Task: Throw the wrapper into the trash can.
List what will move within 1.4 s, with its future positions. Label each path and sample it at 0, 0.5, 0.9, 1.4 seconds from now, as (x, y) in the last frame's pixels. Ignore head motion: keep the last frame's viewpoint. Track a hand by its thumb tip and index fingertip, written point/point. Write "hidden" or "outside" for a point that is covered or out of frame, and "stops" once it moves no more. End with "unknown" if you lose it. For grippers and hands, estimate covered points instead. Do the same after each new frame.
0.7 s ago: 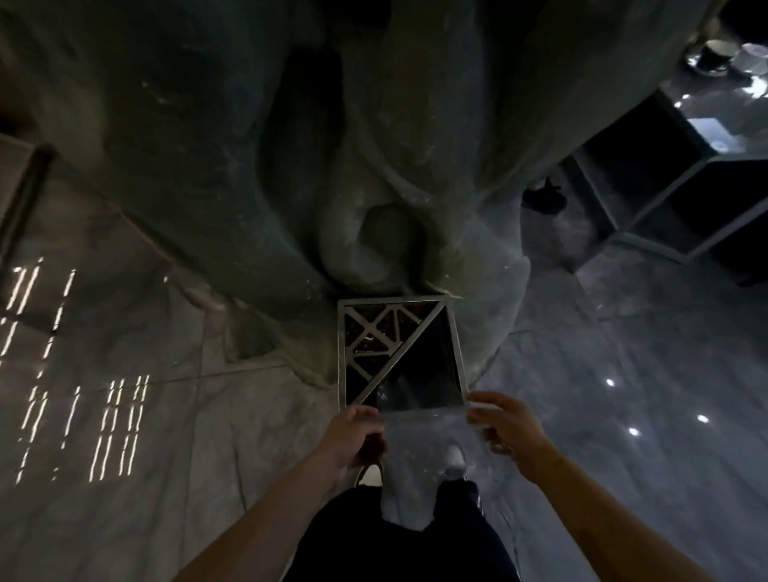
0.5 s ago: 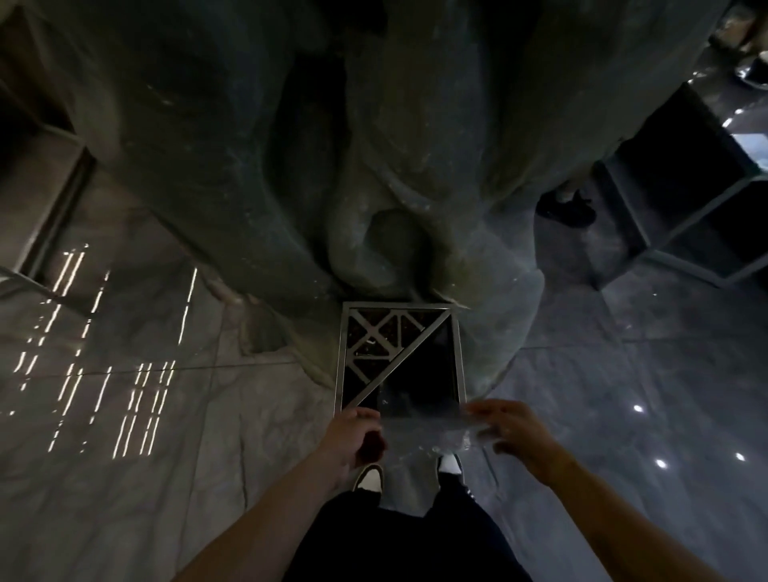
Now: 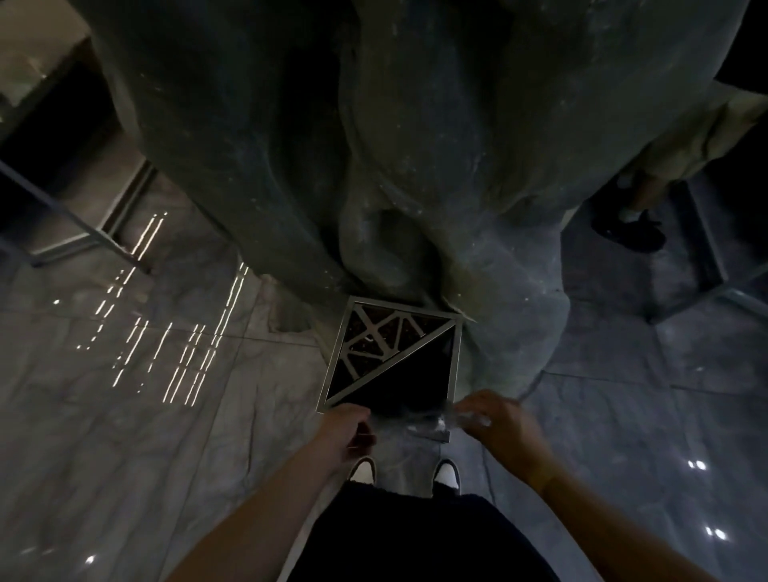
clear plastic wrapper: (418, 425) (408, 411) (409, 419) (400, 414)
left hand: (368, 417)/(372, 416) (381, 418)/(385, 407) (376, 419)/(378, 413) (368, 430)/(370, 398)
right hand: (458, 419)/(452, 412) (442, 413)/(436, 411) (441, 419)/(433, 411) (433, 428)/(428, 404)

